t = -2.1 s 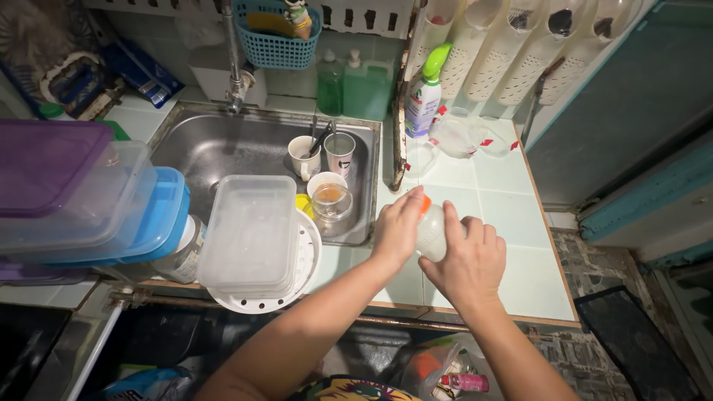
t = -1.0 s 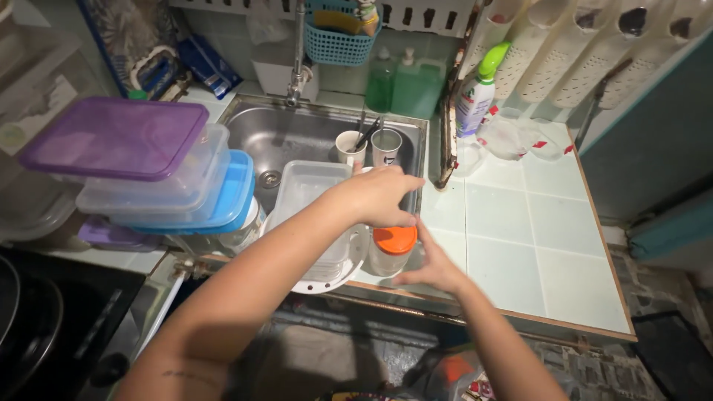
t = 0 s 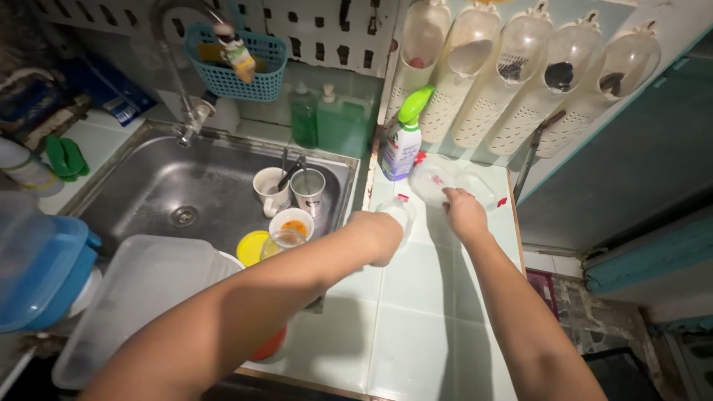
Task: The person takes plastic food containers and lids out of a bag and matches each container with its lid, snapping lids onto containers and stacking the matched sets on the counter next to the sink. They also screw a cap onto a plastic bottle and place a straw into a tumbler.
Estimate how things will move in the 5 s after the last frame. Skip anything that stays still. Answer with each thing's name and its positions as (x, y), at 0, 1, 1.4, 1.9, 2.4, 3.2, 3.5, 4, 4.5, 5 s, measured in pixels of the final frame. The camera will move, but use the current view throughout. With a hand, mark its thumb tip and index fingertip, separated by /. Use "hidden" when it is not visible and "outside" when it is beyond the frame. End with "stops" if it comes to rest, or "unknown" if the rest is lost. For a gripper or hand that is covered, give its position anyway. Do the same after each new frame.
clear container with red clips: (396, 218) (454, 315) (451, 309) (451, 311) (458, 319) (457, 323) (450, 319) (446, 318) (446, 314) (442, 301)
clear container with red clips: (432, 183) (474, 303) (465, 298) (464, 301) (467, 303) (462, 302) (458, 305) (451, 304) (450, 304) (447, 292)
clear container with red clips: hidden (449, 199) (449, 199) (449, 199) (449, 199) (449, 199) (449, 199) (449, 199) (449, 199) (434, 203)
left hand: (375, 255)/(380, 248) (433, 292)/(438, 294) (428, 288)/(432, 295) (426, 284)/(430, 292) (434, 304)/(442, 311) (446, 322)/(463, 317) (401, 252)/(396, 246) (415, 279)/(401, 265) (427, 274)/(417, 259) (403, 262)/(404, 254)
right hand: (446, 201)/(446, 190) (536, 304)/(526, 297) (494, 309)/(504, 309) (492, 313)/(503, 316) (491, 311)/(502, 316) (526, 322)/(523, 316) (461, 322)/(504, 279) (439, 323)/(483, 268) (453, 237)/(465, 220) (460, 213)/(459, 209)

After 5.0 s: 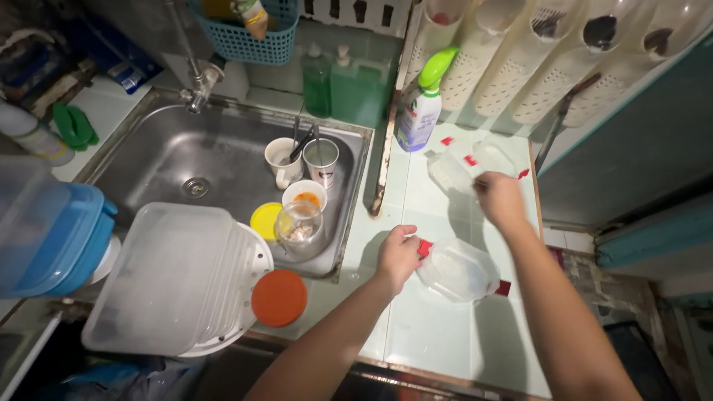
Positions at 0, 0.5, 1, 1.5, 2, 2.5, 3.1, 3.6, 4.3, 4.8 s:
clear container with red clips: (455, 277) (456, 285) (457, 291) stops
clear container with red clips: (460, 268) (460, 275) (463, 280) (465, 283) stops
clear container with red clips: (451, 176) (472, 281) (474, 286) (480, 285) (504, 284) (499, 279) (497, 270) (477, 270) (478, 272) (477, 276)
clear container with red clips: (497, 160) (497, 160) (497, 160) (497, 160) (497, 160) (497, 160) (502, 164) (513, 209) (492, 253) (486, 257)
left hand: (415, 238)/(416, 229) (433, 235)/(437, 241) (446, 234)/(442, 247) (451, 246)/(431, 230) (506, 319)/(505, 229) (501, 316)/(503, 240) (493, 309)/(501, 233) (442, 189)/(439, 187) (458, 221)/(449, 240) (474, 240)/(444, 224)
right hand: (477, 187)/(475, 182) (502, 302)/(504, 294) (507, 305)/(503, 296) (492, 306)/(499, 302) (589, 293)/(549, 285) (559, 314)/(513, 291) (521, 191)/(524, 168) (552, 249)/(552, 241) (537, 298)/(530, 287) (530, 303)/(523, 292)

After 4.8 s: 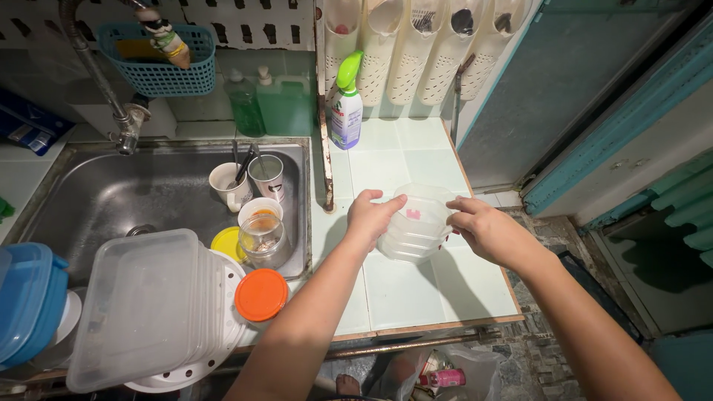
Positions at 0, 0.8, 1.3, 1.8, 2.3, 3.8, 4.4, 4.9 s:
clear container with red clips: (409, 247) (408, 255) (408, 255) (388, 232) hidden hidden hidden (358, 183)
clear container with red clips: (413, 237) (414, 247) (413, 246) (392, 222) hidden hidden hidden (360, 170)
clear container with red clips: (417, 227) (422, 235) (421, 234) (395, 211) hidden hidden hidden (361, 157)
clear container with red clips: (422, 213) (435, 216) (430, 216) (400, 194) hidden hidden hidden (361, 138)
left hand: (404, 197)/(380, 195) (446, 251)/(431, 180) (440, 248)/(431, 189) (393, 199)/(431, 169) (420, 160)/(423, 144) outside outside outside/(521, 399)
right hand: (459, 232)/(452, 226) (462, 251)/(454, 237) (448, 255)/(453, 224) (476, 307)/(479, 291) outside outside outside outside/(566, 392)

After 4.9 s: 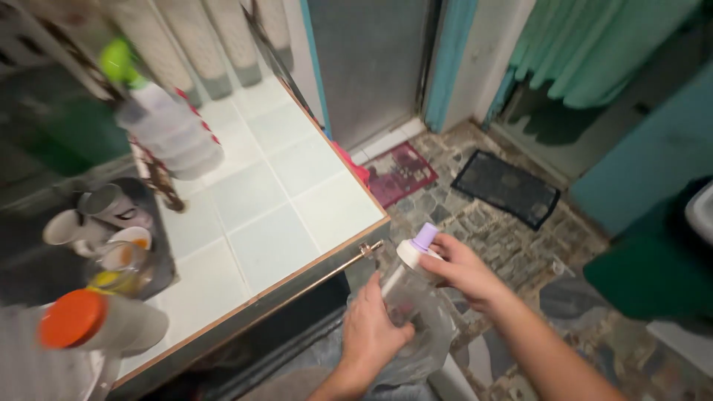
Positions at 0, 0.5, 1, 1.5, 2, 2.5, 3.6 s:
tall clear tumbler: (401, 292) outside (203, 313) (181, 155) (130, 185) (120, 126) (166, 133)
white tumbler lid with purple cap and straw: (419, 251) (319, 275) (187, 154) (158, 62) outside (285, 100) (219, 175)
left hand: (411, 328)/(372, 270) outside/(360, 343) (139, 341)/(265, 271) (218, 173)/(187, 129) (86, 205)/(179, 162) (169, 142)/(103, 140) (229, 203)/(174, 181)
right hand: (417, 266)/(414, 245) (354, 302)/(280, 243) (303, 32)/(224, 36) (184, 119)/(177, 51) outside (279, 90)/(308, 109) (419, 181)/(412, 207)

